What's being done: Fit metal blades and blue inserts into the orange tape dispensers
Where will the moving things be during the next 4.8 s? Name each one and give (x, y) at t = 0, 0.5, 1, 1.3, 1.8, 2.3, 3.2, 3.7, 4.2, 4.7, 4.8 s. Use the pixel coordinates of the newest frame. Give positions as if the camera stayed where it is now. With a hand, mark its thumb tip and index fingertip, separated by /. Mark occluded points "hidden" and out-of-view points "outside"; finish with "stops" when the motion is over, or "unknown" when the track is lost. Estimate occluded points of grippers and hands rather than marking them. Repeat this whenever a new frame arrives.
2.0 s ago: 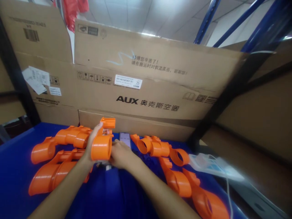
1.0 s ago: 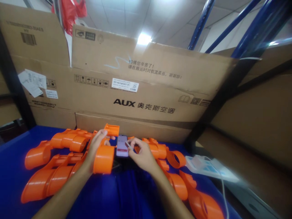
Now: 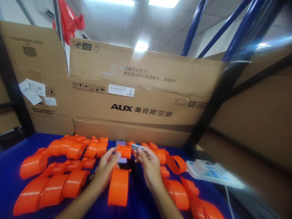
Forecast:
orange tape dispenser: (119, 178) (118, 176) (120, 176) (119, 179) (119, 178) (119, 177) (116, 180) (114, 177) (111, 175) (122, 186) (122, 186)
metal blade: (138, 147) (135, 148) (136, 148) (135, 148) (134, 148) (132, 146) (124, 147) hidden hidden hidden hidden
black plastic roller: hidden hidden hidden hidden hidden hidden hidden (129, 165) (132, 153) (127, 153) (126, 154)
right hand: (138, 149)/(136, 148) (136, 149)/(134, 151) (136, 149)/(134, 154) (135, 150)/(134, 155) (142, 148)/(140, 147) (140, 149)/(137, 150) (135, 152)/(131, 146) (128, 167)/(124, 159) (132, 156)/(130, 151) (133, 159)/(129, 150) (133, 159)/(129, 150)

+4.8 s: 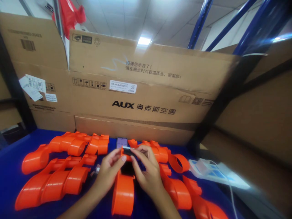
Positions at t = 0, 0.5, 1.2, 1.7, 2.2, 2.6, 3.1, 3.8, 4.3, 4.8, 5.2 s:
orange tape dispenser: (123, 184) (123, 186) (117, 185) (117, 187) (117, 187) (118, 186) (118, 184) (119, 185) (118, 188) (119, 192) (119, 192)
small blue plastic insert: hidden hidden hidden hidden (149, 162) (140, 155) (132, 158) (129, 158) (129, 155) (129, 162) (127, 161)
left hand: (126, 155)/(126, 148) (127, 156)/(129, 150) (123, 151)/(122, 149) (127, 158)/(124, 151) (127, 158)/(125, 152) (126, 155)/(125, 152) (125, 154)/(123, 149) (126, 156)/(124, 149) (126, 157)/(126, 146) (128, 165)/(131, 152) (129, 166)/(131, 153)
right hand: (135, 157)/(130, 148) (133, 158)/(128, 148) (143, 163)/(141, 162) (144, 168)/(145, 171) (146, 158)/(147, 159) (138, 152)/(141, 149) (132, 158)/(133, 157) (131, 160)/(131, 158) (141, 154)/(137, 147) (135, 158)/(133, 151) (131, 159)/(134, 158)

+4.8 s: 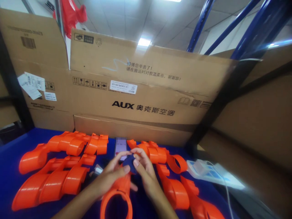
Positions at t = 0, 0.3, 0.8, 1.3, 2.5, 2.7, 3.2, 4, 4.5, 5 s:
orange tape dispenser: (119, 192) (118, 192) (110, 174) (110, 177) (117, 184) (116, 182) (119, 178) (128, 169) (127, 167) (119, 162)
small blue plastic insert: (129, 162) (127, 161) (106, 144) (106, 145) (112, 152) (108, 150) (105, 150) (112, 151) (111, 152) (107, 165)
large blue plastic insert: hidden hidden hidden hidden (144, 164) (139, 160) (134, 153) (131, 155) (130, 155) (133, 163)
left hand: (128, 165)/(131, 152) (128, 166)/(131, 153) (108, 142)/(117, 140) (108, 142)/(117, 138) (116, 151)/(120, 143) (110, 147)/(116, 140) (108, 148)/(123, 144) (117, 150)/(116, 142) (115, 151)/(114, 140) (110, 164)/(109, 143)
right hand: (135, 158)/(133, 152) (131, 160)/(134, 158) (127, 164)/(131, 168) (126, 179)/(132, 178) (136, 156)/(140, 160) (134, 158)/(133, 154) (135, 156)/(133, 150) (134, 161)/(135, 153) (134, 162)/(134, 153) (132, 173)/(136, 150)

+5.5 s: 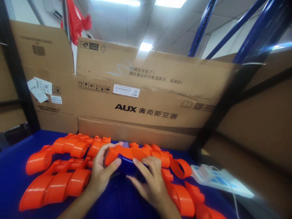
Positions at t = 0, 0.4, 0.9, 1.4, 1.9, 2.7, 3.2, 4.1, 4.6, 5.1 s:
orange tape dispenser: (127, 155) (125, 155) (124, 155) (140, 158) (132, 152) (141, 149) (119, 142) (110, 145) stops
large blue plastic insert: (129, 166) (129, 166) (128, 166) (152, 147) (142, 139) (145, 139) hidden hidden hidden hidden
orange tape dispenser: (106, 141) (106, 141) (106, 141) (106, 141) (106, 141) (106, 144) (103, 142) (98, 136) (100, 135) (110, 139)
left hand: (119, 158)/(114, 145) (119, 158)/(113, 147) (118, 156)/(112, 148) (138, 182)/(137, 156) (133, 168)/(129, 148) (102, 156)/(111, 141) (103, 152)/(110, 142) (101, 146)/(106, 133) (105, 146)/(108, 132) (112, 153)/(118, 138)
right hand: (133, 172)/(135, 158) (133, 172)/(136, 158) (132, 173)/(135, 158) (153, 162)/(146, 148) (133, 164)/(141, 144) (150, 150)/(147, 147) (128, 139)/(125, 140) (112, 141)/(112, 140) (109, 146)/(111, 142) (125, 139)/(124, 137)

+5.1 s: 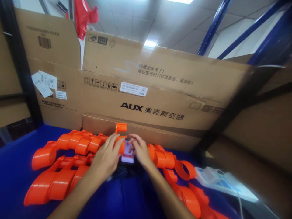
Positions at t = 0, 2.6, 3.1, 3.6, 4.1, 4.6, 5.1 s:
orange tape dispenser: (120, 139) hidden (119, 172) (120, 174) (126, 181) (129, 183) (132, 180)
metal blade: hidden (125, 153) (145, 155) (144, 156) (146, 152) stops
right hand: (131, 138)/(129, 136) (127, 152)/(127, 153) (146, 152)/(144, 146) (148, 154)/(147, 153) (150, 152)/(152, 143) (151, 151)/(150, 146) (148, 153)/(148, 150)

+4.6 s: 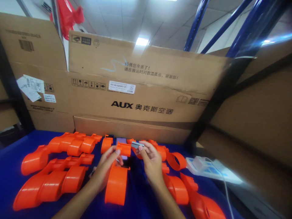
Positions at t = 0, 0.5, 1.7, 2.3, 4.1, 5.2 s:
orange tape dispenser: (117, 176) (119, 174) (116, 178) (118, 174) (111, 168) (122, 184)
metal blade: (138, 145) (136, 146) (135, 148) (132, 144) hidden hidden
black plastic roller: hidden hidden hidden hidden (136, 150) (123, 151)
left hand: (121, 149)/(119, 154) (119, 147)/(121, 154) (121, 149)/(123, 155) (119, 147)/(123, 154) (114, 144)/(115, 155) (127, 156)/(126, 153)
right hand: (140, 146)/(140, 141) (137, 147)/(138, 145) (136, 150)/(136, 146) (139, 147)/(137, 146) (139, 152)/(136, 147) (131, 155)/(129, 145)

